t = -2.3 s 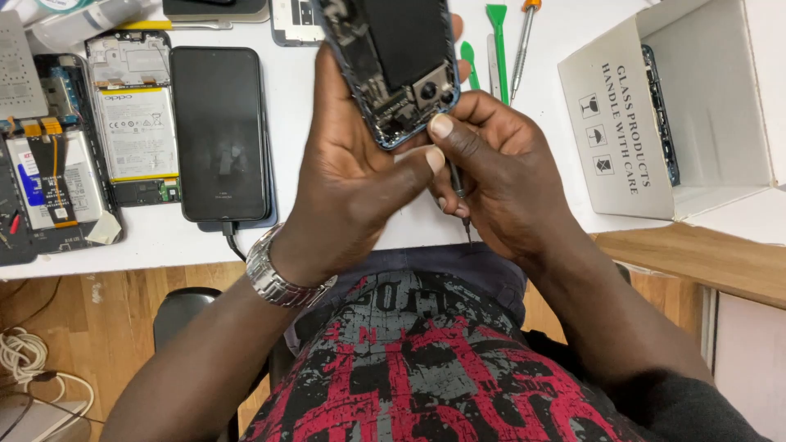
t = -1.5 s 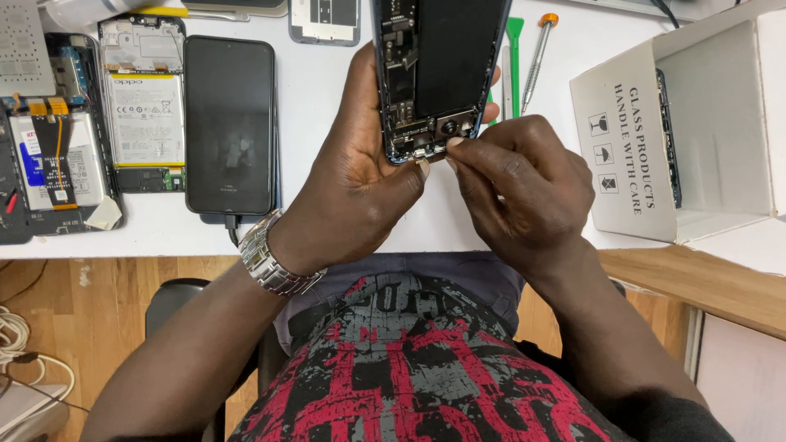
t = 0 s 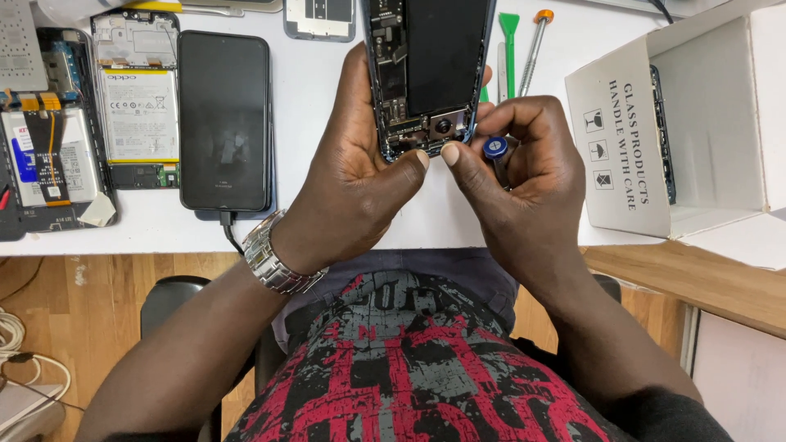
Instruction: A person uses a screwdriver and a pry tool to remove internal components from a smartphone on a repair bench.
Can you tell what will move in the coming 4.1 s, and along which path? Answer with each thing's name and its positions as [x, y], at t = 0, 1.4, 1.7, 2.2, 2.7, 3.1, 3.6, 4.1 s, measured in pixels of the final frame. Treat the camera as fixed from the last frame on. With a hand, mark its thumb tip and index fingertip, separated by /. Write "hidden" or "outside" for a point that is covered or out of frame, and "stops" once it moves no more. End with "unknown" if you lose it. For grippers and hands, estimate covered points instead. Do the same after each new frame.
opened blue-framed smartphone: [427, 64] [404, 54] [420, 61] [415, 63] [415, 60] [447, 114] [410, 158] [409, 189]
blue-capped precision screwdriver: [499, 157] [491, 151] [481, 164] [480, 163] [479, 166] [604, 107] hidden hidden
left hand: [444, 142]/[426, 44] [413, 140]/[349, 33] [446, 141]/[426, 45] [436, 144]/[423, 47] [445, 146]/[398, 34] [404, 173]/[453, 69] [399, 94]/[410, 93] [418, 105]/[419, 118]
right hand: [451, 148]/[486, 131] [462, 143]/[480, 123] [449, 142]/[479, 120] [451, 143]/[477, 118] [448, 145]/[476, 116] [559, 74]/[582, 50] [470, 145]/[467, 180] [450, 146]/[444, 169]

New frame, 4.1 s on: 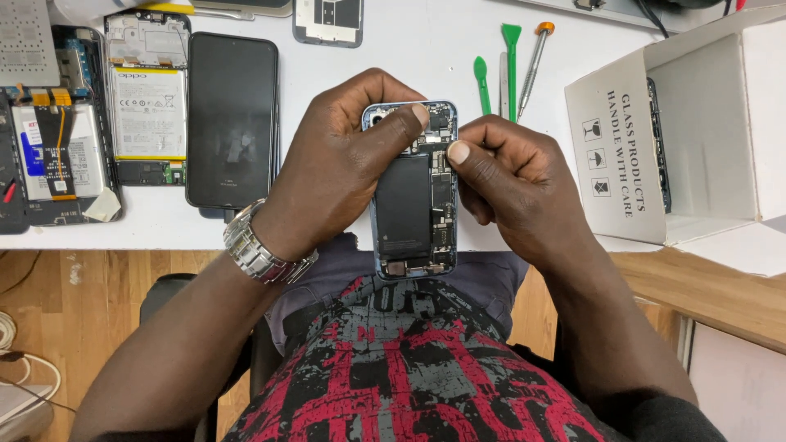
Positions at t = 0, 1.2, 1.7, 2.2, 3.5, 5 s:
opened blue-framed smartphone: [413, 190] [502, 87] [476, 61] [505, 64] [511, 68] [497, 73]
blue-capped precision screwdriver: hidden [563, 123] [527, 157] hidden [496, 196] [496, 196]
left hand: [424, 108]/[424, 122] [466, 166]/[470, 90] [460, 152]/[454, 58] [445, 161]/[471, 72] [447, 160]/[463, 91] [451, 163]/[449, 80]
right hand: [454, 149]/[447, 172] [540, 101]/[549, 41] [473, 144]/[500, 127] [465, 149]/[472, 150] [458, 159]/[461, 156] [461, 159]/[463, 162]

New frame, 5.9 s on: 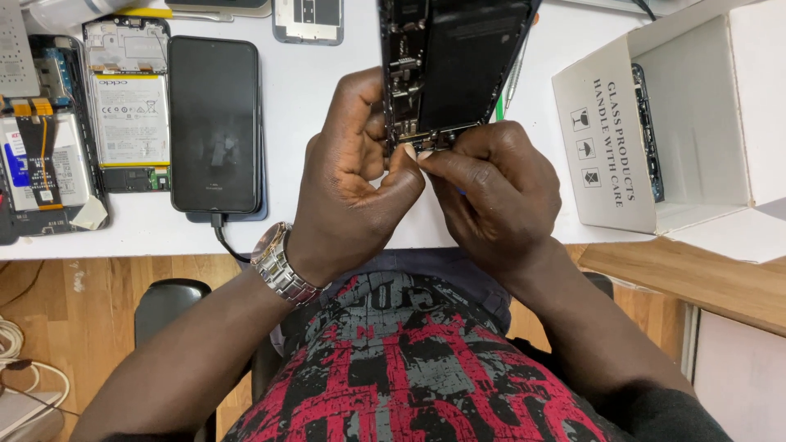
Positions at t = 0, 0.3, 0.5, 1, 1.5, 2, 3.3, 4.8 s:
opened blue-framed smartphone: [452, 68] [444, 60] [440, 60] [442, 62] [447, 62] [450, 62] [473, 71] [407, 134]
blue-capped precision screwdriver: [462, 192] [461, 187] [461, 187] [463, 186] [464, 185] [462, 186] [512, 138] hidden
left hand: [413, 154]/[411, 88] [417, 147]/[414, 80] [418, 143]/[419, 80] [421, 142]/[418, 74] [418, 146]/[419, 76] [416, 149]/[418, 81] [431, 157]/[424, 77] [363, 83]/[345, 32]
right hand: [436, 151]/[429, 155] [435, 149]/[429, 149] [438, 151]/[431, 152] [441, 149]/[433, 153] [435, 148]/[434, 149] [435, 150]/[433, 150] [441, 145]/[512, 82] [477, 148]/[474, 159]

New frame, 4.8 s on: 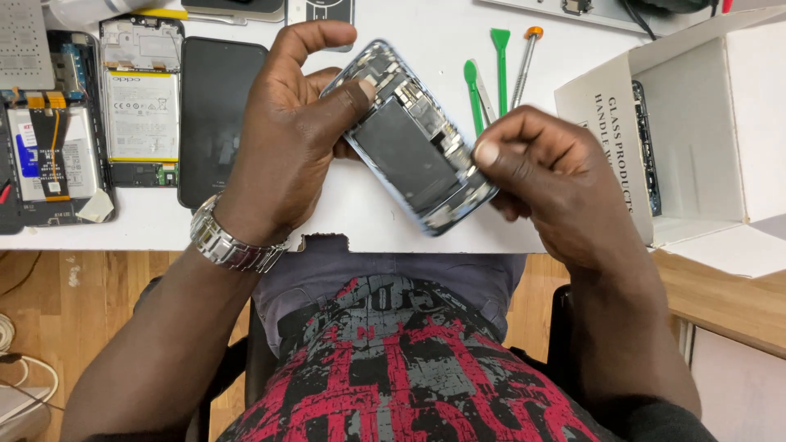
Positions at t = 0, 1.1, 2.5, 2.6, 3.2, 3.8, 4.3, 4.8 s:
opened blue-framed smartphone: [411, 138] [392, 215] [417, 196] [418, 195] [424, 192] [433, 190] [432, 200] [427, 203]
blue-capped precision screwdriver: hidden hidden [493, 160] [494, 158] [496, 156] [516, 166] [521, 174] [517, 177]
left hand: [370, 88]/[354, 40] [417, 156]/[436, 143] [436, 147]/[450, 107] [437, 147]/[454, 105] [440, 140]/[451, 98] [451, 141]/[454, 97] [446, 147]/[450, 102] [441, 149]/[447, 107]
right hand: [478, 152]/[476, 163] [428, 156]/[432, 150] [447, 148]/[461, 126] [447, 147]/[466, 127] [462, 144]/[477, 116] [468, 171]/[485, 117] [457, 185]/[485, 124] [449, 190]/[480, 127]

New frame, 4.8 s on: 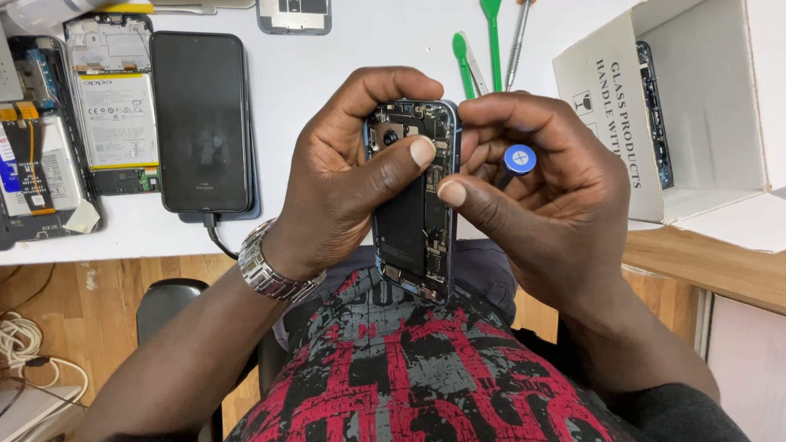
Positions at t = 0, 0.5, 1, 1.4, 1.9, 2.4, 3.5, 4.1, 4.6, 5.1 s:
opened blue-framed smartphone: [414, 200] [416, 202] [411, 194] [451, 180] [483, 58] [509, 68] [500, 72] [393, 150] [407, 188] [412, 191]
blue-capped precision screwdriver: [512, 168] [518, 171] [508, 161] [561, 113] [526, 144] [546, 164] [538, 167] hidden hidden [473, 172]
left hand: [424, 142]/[430, 93] [428, 144]/[430, 95] [426, 135]/[432, 84] [410, 148]/[409, 141] [428, 138]/[419, 70] [417, 148]/[426, 75] [420, 149]/[423, 77] [371, 98]/[346, 46] [421, 154]/[423, 111] [429, 170]/[430, 128]
right hand: [438, 186]/[470, 114] [442, 193]/[474, 117] [444, 169]/[469, 101] [511, 108]/[536, 66] [477, 119]/[541, 22] [496, 127]/[581, 38] [486, 130]/[563, 41] [491, 122]/[472, 107] [438, 156]/[434, 146] [445, 170]/[439, 158]

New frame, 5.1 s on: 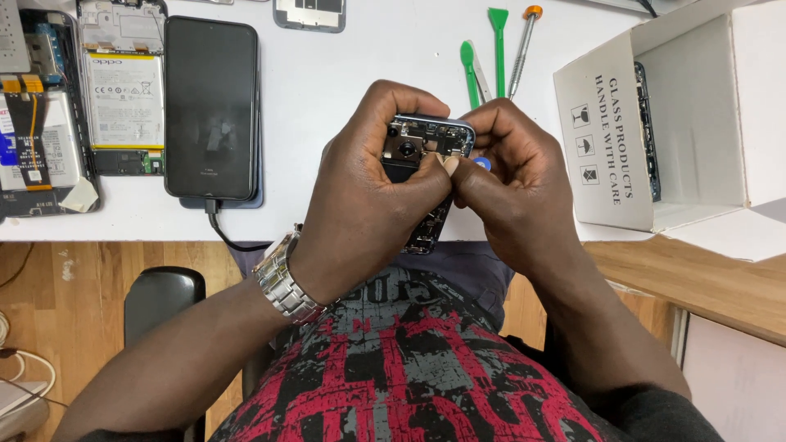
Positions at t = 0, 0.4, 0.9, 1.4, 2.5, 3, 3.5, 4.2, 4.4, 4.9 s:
opened blue-framed smartphone: [422, 182] [419, 184] [418, 184] [414, 182] [424, 171] [424, 171] [419, 165] [393, 141] [395, 147] [391, 156]
blue-capped precision screwdriver: [481, 166] [479, 166] [478, 165] [478, 167] [476, 200] [470, 202] [478, 197] [498, 150] [497, 141] [491, 116]
left hand: [441, 160]/[445, 119] [441, 158]/[441, 121] [442, 158]/[439, 126] [426, 119]/[432, 119] [444, 144]/[433, 135] [444, 143]/[424, 145] [437, 132]/[437, 105] [419, 88]/[399, 61] [422, 78]/[417, 82] [409, 87]/[406, 89]
right hand: [453, 164]/[448, 151] [448, 162]/[446, 152] [438, 157]/[444, 152] [443, 158]/[450, 149] [455, 137]/[459, 131] [450, 141]/[455, 134] [459, 127]/[454, 108] [516, 84]/[477, 87] [469, 121]/[476, 70] [482, 129]/[496, 73]

